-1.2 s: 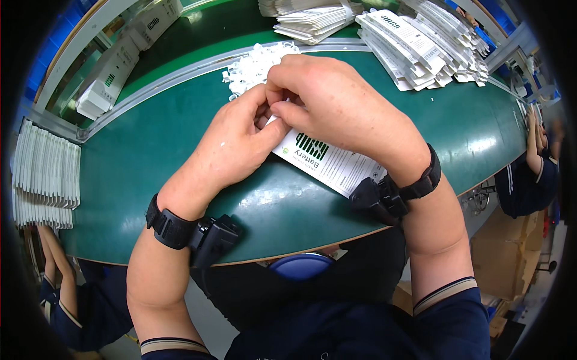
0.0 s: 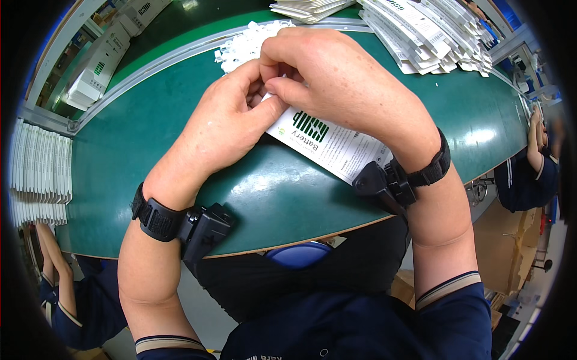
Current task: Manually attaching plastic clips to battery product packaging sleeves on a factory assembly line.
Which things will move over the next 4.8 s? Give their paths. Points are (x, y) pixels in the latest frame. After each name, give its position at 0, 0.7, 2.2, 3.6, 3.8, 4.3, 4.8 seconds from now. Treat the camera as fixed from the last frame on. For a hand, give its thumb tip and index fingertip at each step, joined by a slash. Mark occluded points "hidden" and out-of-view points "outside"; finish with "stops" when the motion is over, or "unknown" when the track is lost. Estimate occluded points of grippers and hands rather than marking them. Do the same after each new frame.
left hand: (284, 93)/(286, 78) (282, 91)/(289, 76) (287, 90)/(294, 75) (283, 98)/(291, 78) (283, 98)/(293, 77) (282, 102)/(293, 81) (282, 107)/(288, 85)

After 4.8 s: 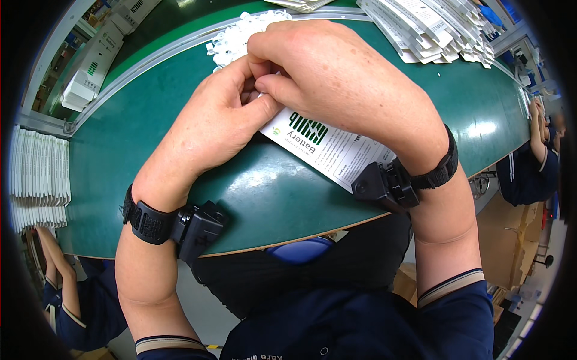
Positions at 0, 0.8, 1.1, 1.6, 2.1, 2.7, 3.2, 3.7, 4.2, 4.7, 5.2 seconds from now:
right hand: (274, 75)/(269, 68) (264, 76)/(272, 67) (263, 75)/(271, 66) (272, 73)/(266, 66) (274, 73)/(269, 67) (273, 75)/(271, 67) (277, 82)/(277, 72) (284, 92)/(274, 73) (285, 92)/(276, 76) stops

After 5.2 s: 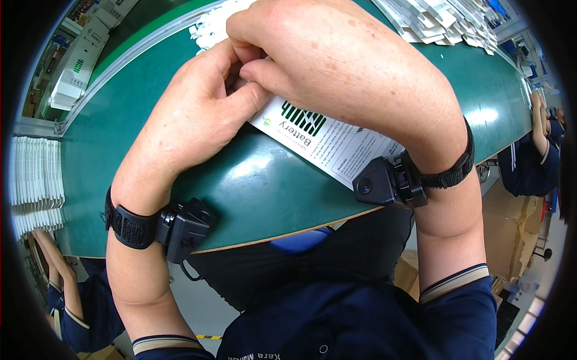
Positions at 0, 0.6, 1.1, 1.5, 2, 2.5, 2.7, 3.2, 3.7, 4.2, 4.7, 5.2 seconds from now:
left hand: (262, 86)/(267, 61) (262, 86)/(267, 60) (264, 84)/(268, 63) (265, 84)/(269, 62) (266, 83)/(268, 61) (267, 83)/(269, 63) (267, 83)/(269, 63) (265, 84)/(269, 62) (264, 83)/(270, 61) (268, 89)/(276, 70) (264, 88)/(266, 69) (267, 89)/(266, 71)
right hand: (276, 72)/(260, 49) (268, 69)/(254, 47) (268, 65)/(251, 44) (268, 65)/(251, 41) (268, 63)/(248, 40) (267, 61)/(247, 38) (266, 61)/(245, 38) (264, 61)/(243, 36) (266, 59)/(241, 34) (266, 59)/(242, 34) (278, 62)/(250, 35) (320, 79)/(274, 31)

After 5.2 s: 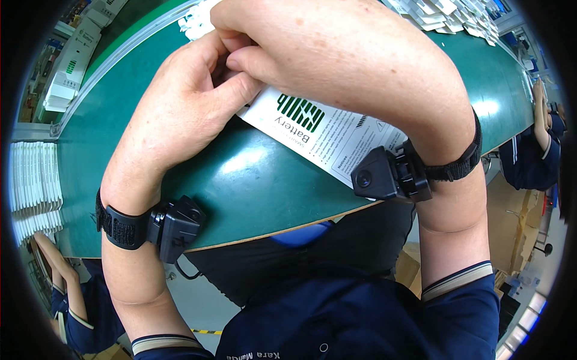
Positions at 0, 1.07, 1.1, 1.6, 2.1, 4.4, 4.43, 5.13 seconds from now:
white battery packaging sleeve: (326, 124) (332, 147) (333, 146) (326, 147) stops
left hand: (259, 78)/(258, 59) (248, 80)/(251, 66) (247, 78)/(251, 64) (247, 71)/(256, 57) (250, 34)/(259, 33) (257, 59)/(258, 47) (256, 60)/(257, 47) (245, 79)/(253, 56)
right hand: (311, 62)/(260, 13) (278, 81)/(256, 67) (275, 78)/(255, 65) (253, 57)/(252, 53) (225, 28)/(235, 33) (232, 50)/(236, 41) (232, 50)/(236, 41) (268, 76)/(271, 71)

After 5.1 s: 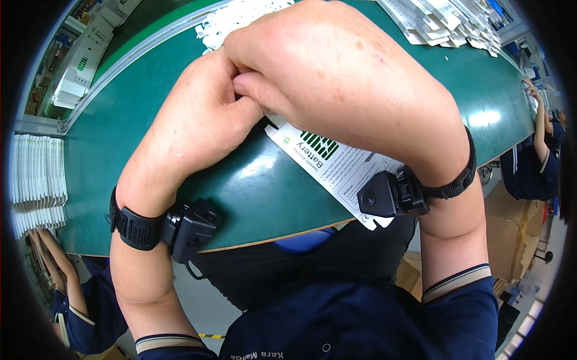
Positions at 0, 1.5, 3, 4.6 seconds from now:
left hand: (261, 90)/(268, 68) (263, 94)/(267, 71) (263, 98)/(257, 70) (257, 94)/(257, 74)
right hand: (285, 90)/(288, 86) (278, 93)/(280, 88) (268, 94)/(284, 95) (282, 92)/(288, 98)

